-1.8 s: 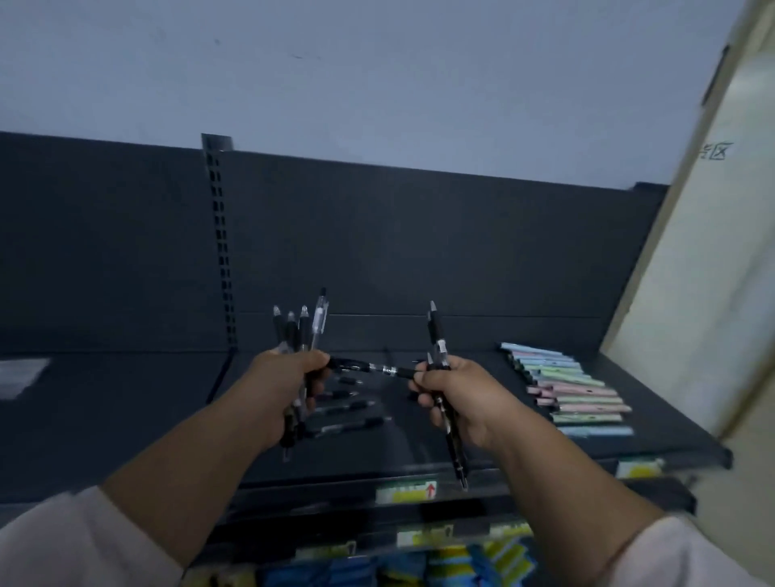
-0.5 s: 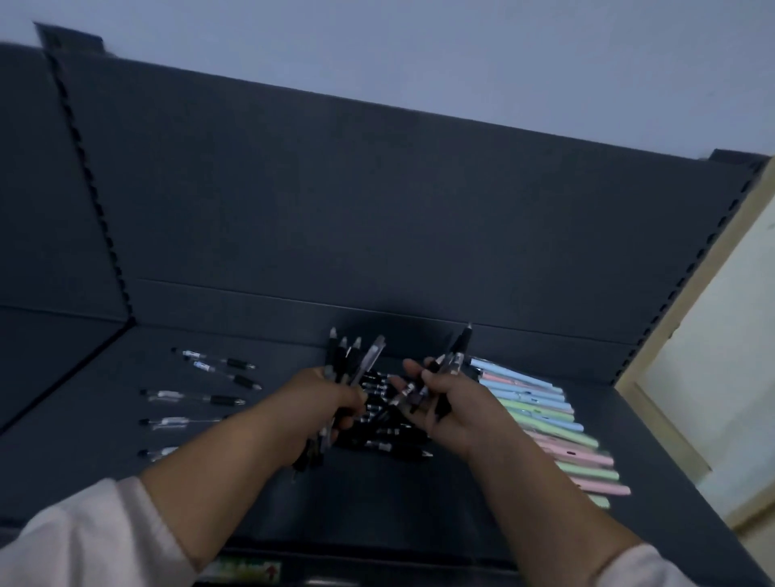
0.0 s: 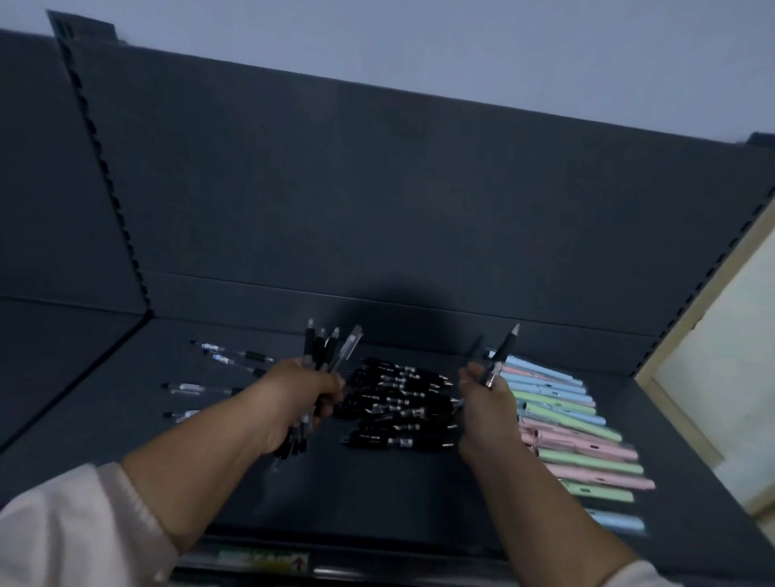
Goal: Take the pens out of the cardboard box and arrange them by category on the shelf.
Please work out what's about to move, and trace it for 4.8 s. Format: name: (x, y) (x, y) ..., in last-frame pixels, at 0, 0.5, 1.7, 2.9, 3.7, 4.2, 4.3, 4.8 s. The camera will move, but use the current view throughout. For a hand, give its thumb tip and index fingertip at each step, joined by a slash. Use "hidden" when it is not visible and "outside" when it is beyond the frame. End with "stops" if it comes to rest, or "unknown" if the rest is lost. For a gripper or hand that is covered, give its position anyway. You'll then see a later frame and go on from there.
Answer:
bunch of clear and black gel pens: (312, 385) (180, 397) (89, 424) (166, 388) hidden hidden hidden hidden
black retractable pen: (492, 373) (323, 375) (219, 350) (274, 343) (297, 355) (452, 375) (462, 376) (492, 388)
black retractable pen: hidden hidden hidden (181, 400) (217, 391) (388, 405) hidden hidden
clear gel pen with black grip: hidden hidden (74, 416) (91, 409) (134, 392) (290, 386) (341, 381) hidden
left hand: (342, 381)/(339, 378) (225, 385)/(224, 382) (127, 397)/(144, 400) (137, 401)/(152, 379) (176, 377)/(181, 375) (304, 378)/(313, 386) (338, 387)/(350, 390) (419, 451)/(416, 415)
right hand: (460, 375)/(461, 367) (281, 372)/(281, 384) (194, 370)/(189, 367) (235, 365)/(240, 355) (265, 379)/(261, 377) (424, 392)/(423, 385) (433, 389)/(436, 384) (483, 371)/(475, 378)

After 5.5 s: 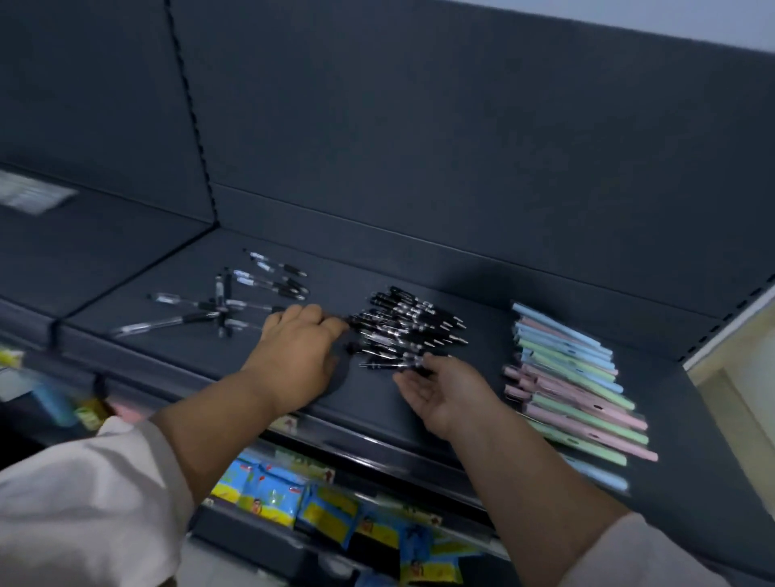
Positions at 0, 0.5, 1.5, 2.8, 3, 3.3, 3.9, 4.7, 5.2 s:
left hand: (337, 348)/(351, 312) (34, 385)/(51, 331) outside outside outside outside outside outside outside
right hand: (413, 356)/(406, 360) (197, 359)/(177, 358) outside outside outside outside outside outside outside

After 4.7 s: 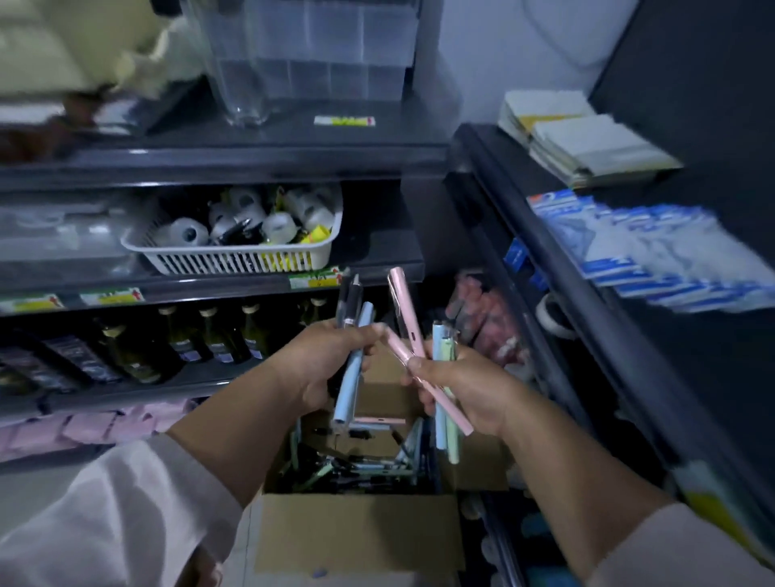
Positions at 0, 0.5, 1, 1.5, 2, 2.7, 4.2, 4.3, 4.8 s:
pastel blue pen: (354, 363) (450, 385) outside hidden hidden hidden hidden hidden hidden
pair of pastel pink pens: (418, 357) (572, 394) outside hidden hidden hidden hidden hidden hidden
bunch of pastel blue and green pens: (446, 393) (679, 550) hidden hidden hidden hidden hidden hidden hidden
black retractable pen: (351, 321) (469, 315) outside hidden hidden hidden hidden hidden hidden
clear gel pen with black grip: (339, 321) (455, 305) outside hidden hidden hidden hidden hidden hidden
left hand: (385, 329)/(380, 335) (525, 358)/(518, 360) outside unknown
right hand: (405, 363)/(400, 362) (574, 399)/(554, 417) unknown

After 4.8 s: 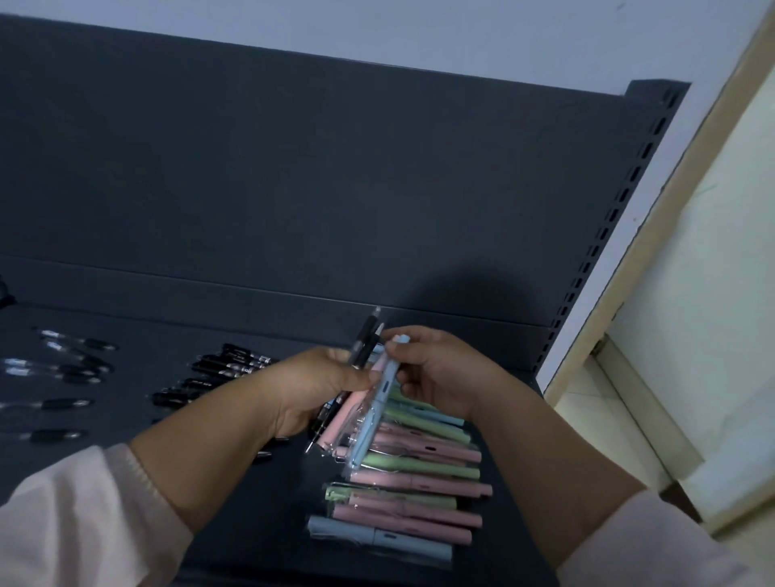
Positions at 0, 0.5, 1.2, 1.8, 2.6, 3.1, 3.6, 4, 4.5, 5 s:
pile of clear gel pens: (51, 381) (51, 381) (51, 381) (51, 381) (5, 393) (38, 388) (62, 374) (48, 382) (39, 401) (37, 395)
pastel blue pen: (377, 405) (414, 370) hidden hidden hidden hidden hidden hidden hidden hidden
pastel pink pen: (352, 402) (411, 353) (387, 360) (360, 368) hidden hidden hidden hidden hidden hidden
black retractable pen: (345, 387) (312, 372) (281, 381) (185, 369) hidden hidden hidden hidden hidden hidden
clear gel pen with black grip: (349, 361) (309, 350) (264, 373) (47, 409) hidden hidden hidden hidden hidden hidden
left hand: (383, 378)/(391, 379) (337, 339)/(348, 356) (288, 381)/(295, 389) (57, 403)/(49, 411) outside outside outside outside outside outside
right hand: (383, 352)/(377, 341) (450, 364)/(445, 362) (310, 348)/(309, 341) (179, 376)/(176, 361) (24, 375)/(37, 374) (15, 411)/(35, 383) (52, 351)/(73, 332) (46, 350)/(41, 343) outside outside

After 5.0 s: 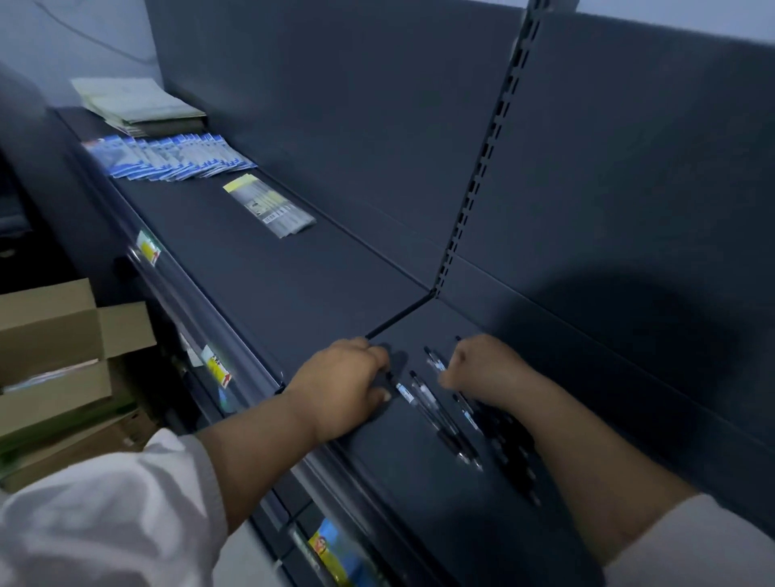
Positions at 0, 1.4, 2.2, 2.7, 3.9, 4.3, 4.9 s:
left hand: (393, 386)/(392, 356) outside outside outside outside outside outside
right hand: (450, 377)/(465, 379) outside outside outside outside outside outside

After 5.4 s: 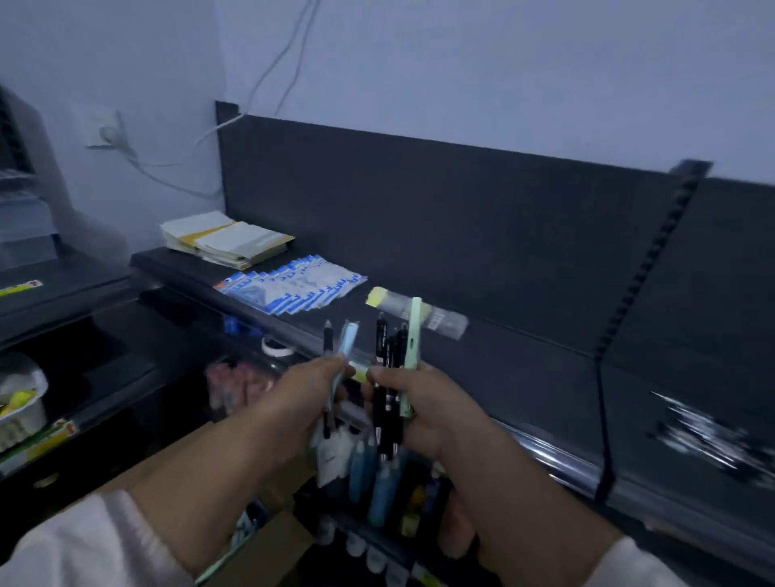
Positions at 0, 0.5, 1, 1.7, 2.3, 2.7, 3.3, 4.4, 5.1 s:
pastel green pen: (411, 355) (669, 404) outside (742, 421) outside outside outside outside outside
pastel blue pen: (339, 369) (573, 417) (715, 452) (628, 388) (690, 368) outside outside outside hidden
bunch of black retractable pens: (387, 381) (642, 442) outside (721, 444) outside outside outside outside outside
clear gel pen with black grip: (327, 378) (587, 427) hidden hidden hidden hidden hidden hidden hidden
left hand: (342, 354)/(356, 376) (587, 430)/(572, 432) (769, 479)/(714, 440) (645, 389)/(649, 389) (721, 372)/(719, 365) outside outside outside outside
right hand: (363, 378)/(367, 368) (611, 411)/(615, 410) outside (700, 430)/(706, 425) (748, 397)/(759, 392) outside outside outside outside

